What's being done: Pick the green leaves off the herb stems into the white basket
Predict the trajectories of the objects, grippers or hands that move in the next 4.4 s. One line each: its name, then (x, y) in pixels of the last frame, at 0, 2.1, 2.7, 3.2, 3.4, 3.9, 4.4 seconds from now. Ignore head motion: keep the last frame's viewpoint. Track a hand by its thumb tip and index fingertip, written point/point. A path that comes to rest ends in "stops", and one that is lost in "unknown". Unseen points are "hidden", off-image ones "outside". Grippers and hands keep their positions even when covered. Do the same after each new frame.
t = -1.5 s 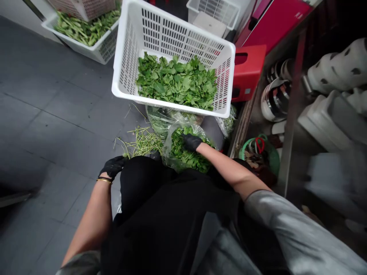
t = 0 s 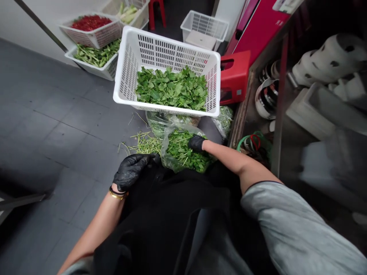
bunch of leafy herb stems: hidden (154, 157) (160, 124) (146, 120) (151, 121) (154, 127) (155, 127)
left hand: (150, 159)/(153, 157) (157, 158)/(157, 159) (166, 133)/(165, 130) (152, 120)/(154, 118) (157, 122)/(158, 122) (160, 126)/(161, 122) (157, 129)/(160, 128)
right hand: (193, 149)/(192, 148) (225, 121)/(218, 127) unknown

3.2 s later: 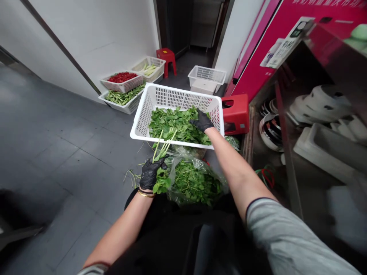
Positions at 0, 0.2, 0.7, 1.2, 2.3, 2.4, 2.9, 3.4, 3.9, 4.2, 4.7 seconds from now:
bunch of leafy herb stems: (160, 159) (164, 160) (167, 165) (166, 164) (168, 165) (166, 167) (163, 167) (159, 172) (159, 184) (165, 183) (143, 182)
leafy herb sprig: hidden hidden hidden hidden hidden hidden hidden hidden (184, 166) (183, 201) (164, 163)
left hand: (166, 160)/(167, 156) (170, 161)/(170, 159) (172, 164)/(173, 160) (169, 167)/(171, 166) (169, 170)/(170, 170) (167, 170)/(168, 171) (165, 170)/(170, 168) (162, 172)/(164, 167) (164, 177)/(167, 173) (172, 176)/(174, 172) (145, 169)/(148, 170)
right hand: (188, 119)/(191, 112) (179, 134)/(179, 124) (177, 153)/(173, 144) (185, 131)/(187, 130) (171, 140)/(176, 142) (186, 122)/(187, 125) (178, 152)/(176, 147) (195, 128)/(197, 123) (178, 159)/(178, 164) (172, 197)/(179, 193) (171, 158)/(174, 161)

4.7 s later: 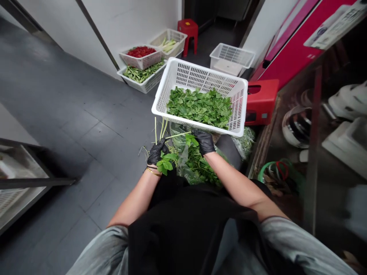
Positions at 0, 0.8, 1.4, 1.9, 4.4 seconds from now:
leafy herb sprig: (182, 136) (171, 150) hidden hidden hidden
right hand: (190, 131)/(191, 136) (173, 147)/(171, 151) (192, 114)/(189, 116) (168, 137)/(168, 138) (163, 144)/(167, 147)

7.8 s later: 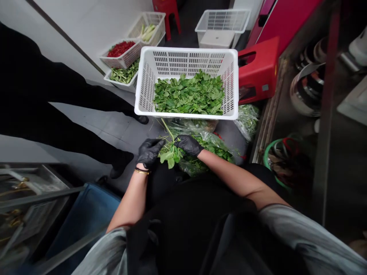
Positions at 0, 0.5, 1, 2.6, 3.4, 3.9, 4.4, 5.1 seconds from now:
bunch of leafy herb stems: (170, 148) (170, 155) (170, 157) hidden hidden hidden hidden hidden
leafy herb stems: hidden hidden hidden hidden (194, 151) (196, 148) (192, 159) (183, 167)
left hand: (164, 144)/(160, 142) (172, 155)/(170, 168) (165, 163)/(163, 160) (148, 137)/(148, 135) (191, 150)/(189, 153) (196, 153)/(194, 152) unknown
right hand: (170, 142)/(174, 144) (170, 159)/(173, 157) (175, 154)/(179, 151) (201, 121)/(201, 122) (199, 157)/(200, 155) (199, 146)/(198, 139) (207, 151)/(210, 150) (182, 162)/(186, 161)

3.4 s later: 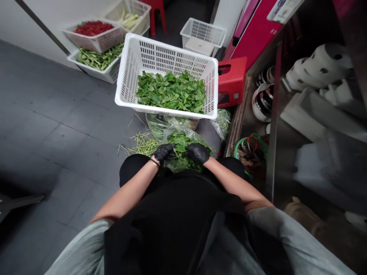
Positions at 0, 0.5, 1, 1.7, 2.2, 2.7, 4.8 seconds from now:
leafy herb stems: (180, 147) (183, 143) (180, 153) (171, 160) (172, 167) (167, 167) hidden
right hand: (185, 153)/(185, 151) (186, 141)/(184, 135) (194, 144)/(196, 145) (171, 155)/(175, 154) (178, 166)/(172, 158) (203, 146)/(201, 144) (189, 148)/(191, 148)

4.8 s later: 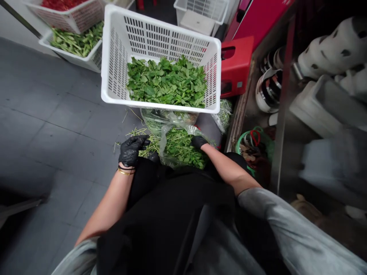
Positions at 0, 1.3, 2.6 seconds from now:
left hand: (145, 138)/(147, 136) (187, 157)/(184, 148) (184, 155)/(180, 151)
right hand: (190, 145)/(192, 145) (185, 154)/(187, 150) (181, 153)/(187, 155)

